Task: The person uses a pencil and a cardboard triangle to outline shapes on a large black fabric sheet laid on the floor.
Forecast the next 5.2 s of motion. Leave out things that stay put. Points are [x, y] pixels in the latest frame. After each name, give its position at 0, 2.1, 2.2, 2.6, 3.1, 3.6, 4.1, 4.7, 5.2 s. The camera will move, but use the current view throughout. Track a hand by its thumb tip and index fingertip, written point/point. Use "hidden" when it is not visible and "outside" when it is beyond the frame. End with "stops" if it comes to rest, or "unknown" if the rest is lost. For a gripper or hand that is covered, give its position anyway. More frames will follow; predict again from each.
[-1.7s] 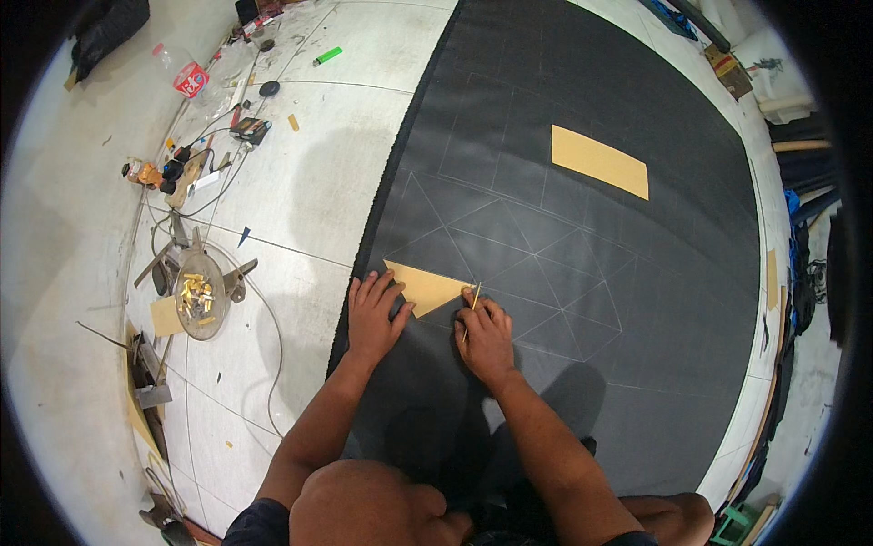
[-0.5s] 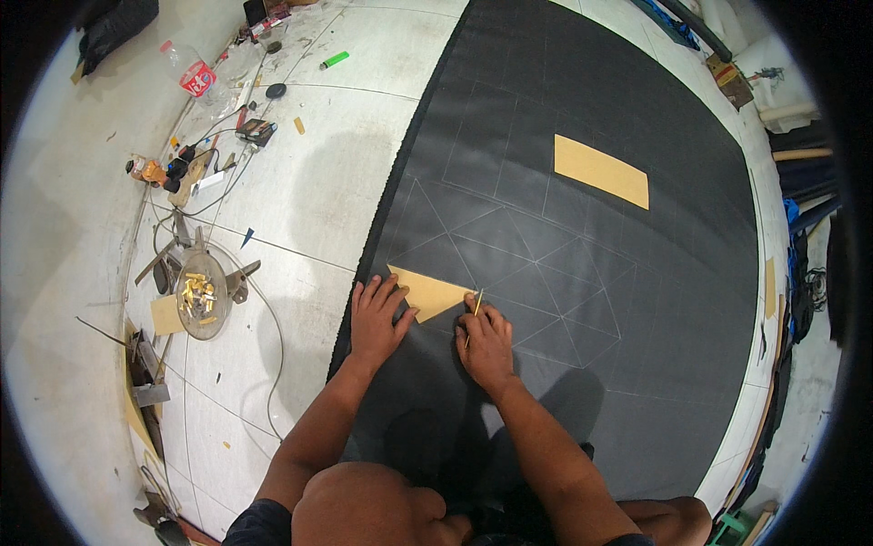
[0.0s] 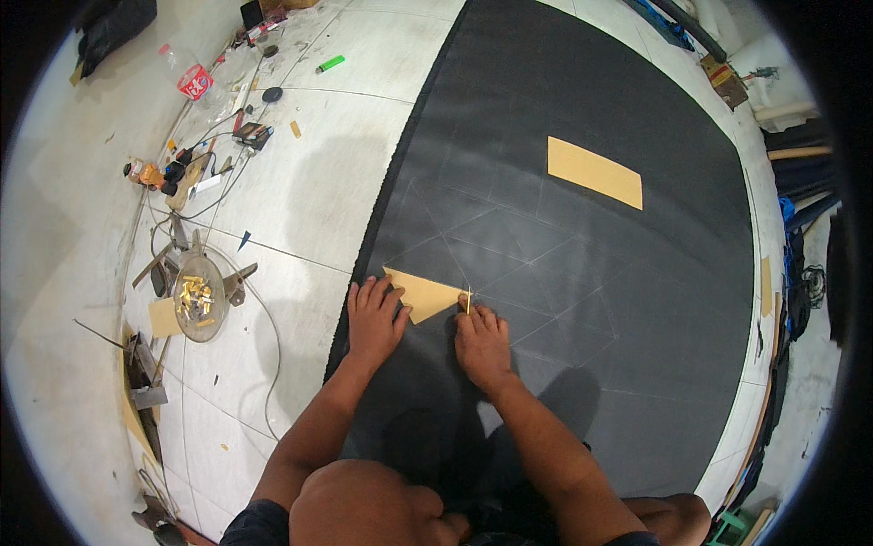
cardboard triangle template: [424, 295] [416, 299] [416, 299] [413, 297] [417, 289] [417, 274] [378, 306] [381, 316] [384, 313]
yellow pencil: [469, 303] [395, 267] [395, 267] [477, 272] [592, 280] [696, 398] [689, 373] [683, 365] [684, 364]
left hand: [407, 309]/[401, 289] [482, 346]/[468, 308] [482, 346]/[469, 308] [481, 344]/[472, 314] [451, 334]/[446, 297] [410, 293]/[413, 265] [367, 314]/[363, 299] [366, 322]/[375, 296] [366, 319]/[381, 294]
right hand: [459, 334]/[461, 319] [395, 268]/[395, 263] [395, 268]/[396, 263] [411, 291]/[410, 285] [594, 281]/[586, 280] [694, 403]/[691, 396] [686, 376]/[678, 374] [677, 367]/[671, 367] [676, 370]/[671, 368]

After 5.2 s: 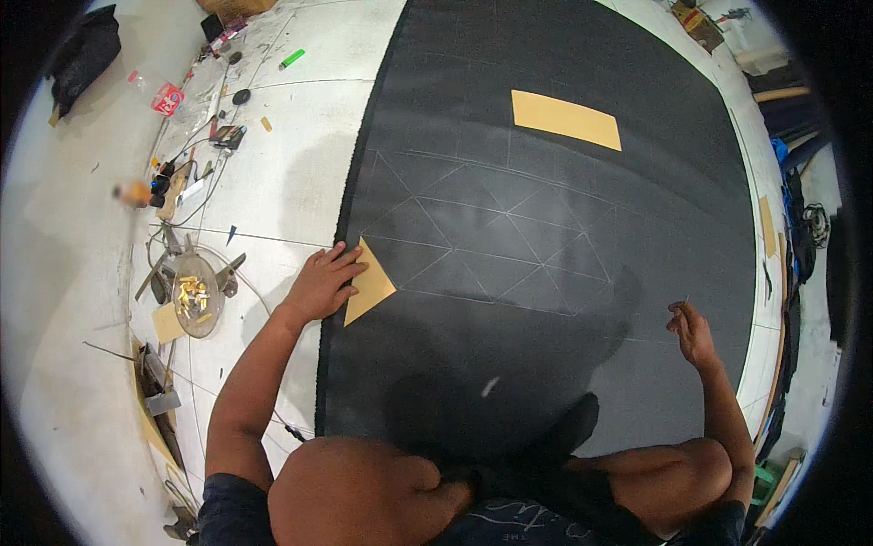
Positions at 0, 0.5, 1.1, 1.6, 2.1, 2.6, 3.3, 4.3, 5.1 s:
cardboard triangle template: [370, 284] [366, 284] [352, 295] [330, 260] [569, 332] [572, 327] [581, 318] [568, 316] [568, 316]
yellow pencil: [686, 303] [679, 301] [678, 289] [721, 273] [586, 338] [579, 357] [584, 345] [536, 390] [537, 389]
left hand: [353, 292]/[364, 266] [351, 293]/[359, 267] [351, 292]/[319, 262] [321, 247]/[321, 243] [557, 329]/[569, 326] [530, 304]/[540, 286] [548, 311]/[564, 303] [474, 191]/[475, 181] [275, 187]/[274, 193]
right hand: [678, 309]/[673, 309] [674, 310]/[668, 305] [677, 299]/[670, 292] [722, 295]/[711, 285] [571, 339]/[570, 332] [570, 353]/[574, 349] [576, 344]/[584, 340] [532, 389]/[541, 381] [532, 393]/[540, 393]

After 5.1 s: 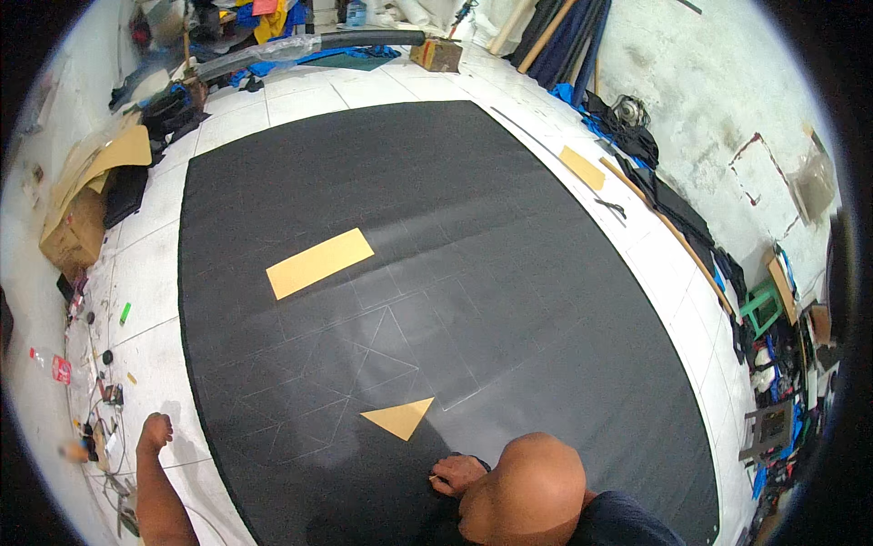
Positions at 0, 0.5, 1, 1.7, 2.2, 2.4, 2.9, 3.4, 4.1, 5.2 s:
cardboard triangle template: [401, 416] [401, 416] [401, 416] [401, 416] [400, 420] [407, 420] [407, 435] [387, 295] [351, 217] [351, 219]
yellow pencil: [436, 476] [439, 473] [445, 471] [424, 320] hidden hidden hidden hidden [364, 231] [353, 241]
left hand: [172, 420]/[174, 425] [182, 445]/[180, 441] [186, 439]/[184, 441] [203, 406]/[200, 408] [246, 399]/[244, 397] [285, 385]/[282, 381] [340, 307]/[319, 303] [342, 314]/[318, 310] [344, 321]/[318, 314] [345, 327]/[319, 317]
right hand: [434, 481]/[442, 477] [437, 479]/[443, 472] [444, 477]/[452, 472] [419, 338]/[431, 324] [431, 438]/[418, 412] [441, 438]/[423, 414] [439, 443]/[416, 426] [418, 315]/[411, 305] [366, 230]/[365, 217] [347, 242]/[354, 226]

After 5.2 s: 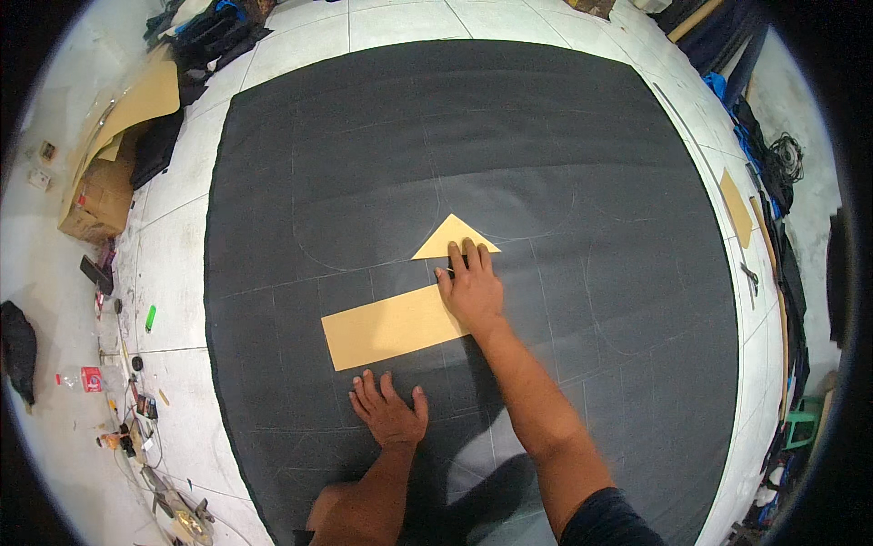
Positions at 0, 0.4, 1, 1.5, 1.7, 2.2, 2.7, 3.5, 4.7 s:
yellow pencil: [450, 270] [450, 270] [451, 270] [448, 269] hidden hidden hidden [455, 277] [454, 290]
right hand: [441, 271]/[455, 243] [438, 272]/[455, 241] [440, 272]/[456, 238] [439, 272]/[454, 239] [440, 273]/[453, 240] [440, 273]/[453, 240] [440, 272]/[454, 240] [443, 284]/[456, 250] [443, 294]/[454, 258]

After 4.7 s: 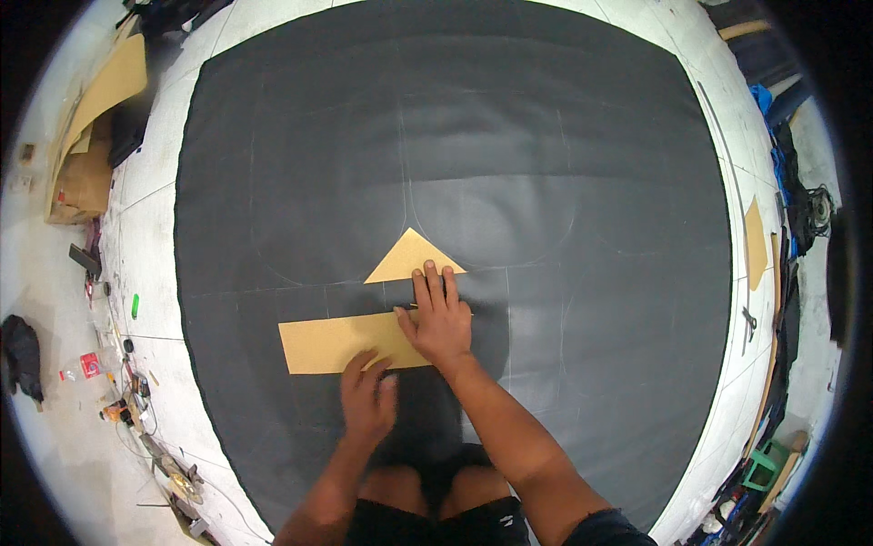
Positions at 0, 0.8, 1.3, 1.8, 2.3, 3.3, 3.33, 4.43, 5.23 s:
yellow pencil: [415, 306] [490, 352] [482, 409] [479, 406] [476, 407] [447, 307] [445, 302] [455, 294] [418, 286]
left hand: [387, 382]/[381, 360] [434, 300]/[418, 269] [431, 302]/[413, 267] [428, 301]/[412, 266] [419, 297]/[407, 266] [433, 302]/[420, 270] [432, 302]/[419, 270] [440, 306]/[428, 275] [444, 315]/[420, 279]
right hand: [403, 309]/[419, 271] [483, 353]/[489, 336] [474, 406]/[488, 397] [470, 406]/[485, 398] [467, 407]/[483, 398] [442, 307]/[449, 287] [439, 303]/[445, 281] [451, 293]/[455, 266] [414, 289]/[417, 253]

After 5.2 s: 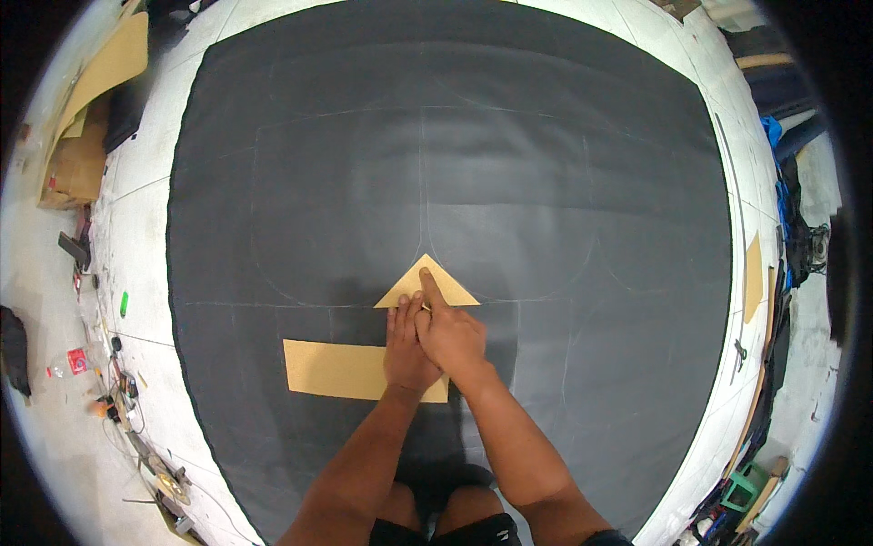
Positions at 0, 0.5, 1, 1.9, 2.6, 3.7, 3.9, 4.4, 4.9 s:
cardboard triangle template: [426, 285] [429, 284] [430, 283] [438, 279] [442, 276] [431, 283] stops
yellow pencil: [427, 308] [461, 343] [466, 339] [412, 293] [400, 295] [471, 290] [486, 306] [496, 317] [497, 318]
right hand: [423, 313]/[428, 274] [456, 347]/[465, 316] [466, 337]/[470, 303] [406, 295]/[404, 288] [396, 299]/[399, 293] [463, 287]/[465, 281] [480, 303]/[480, 299] [490, 310]/[486, 307] [496, 313]/[491, 310]

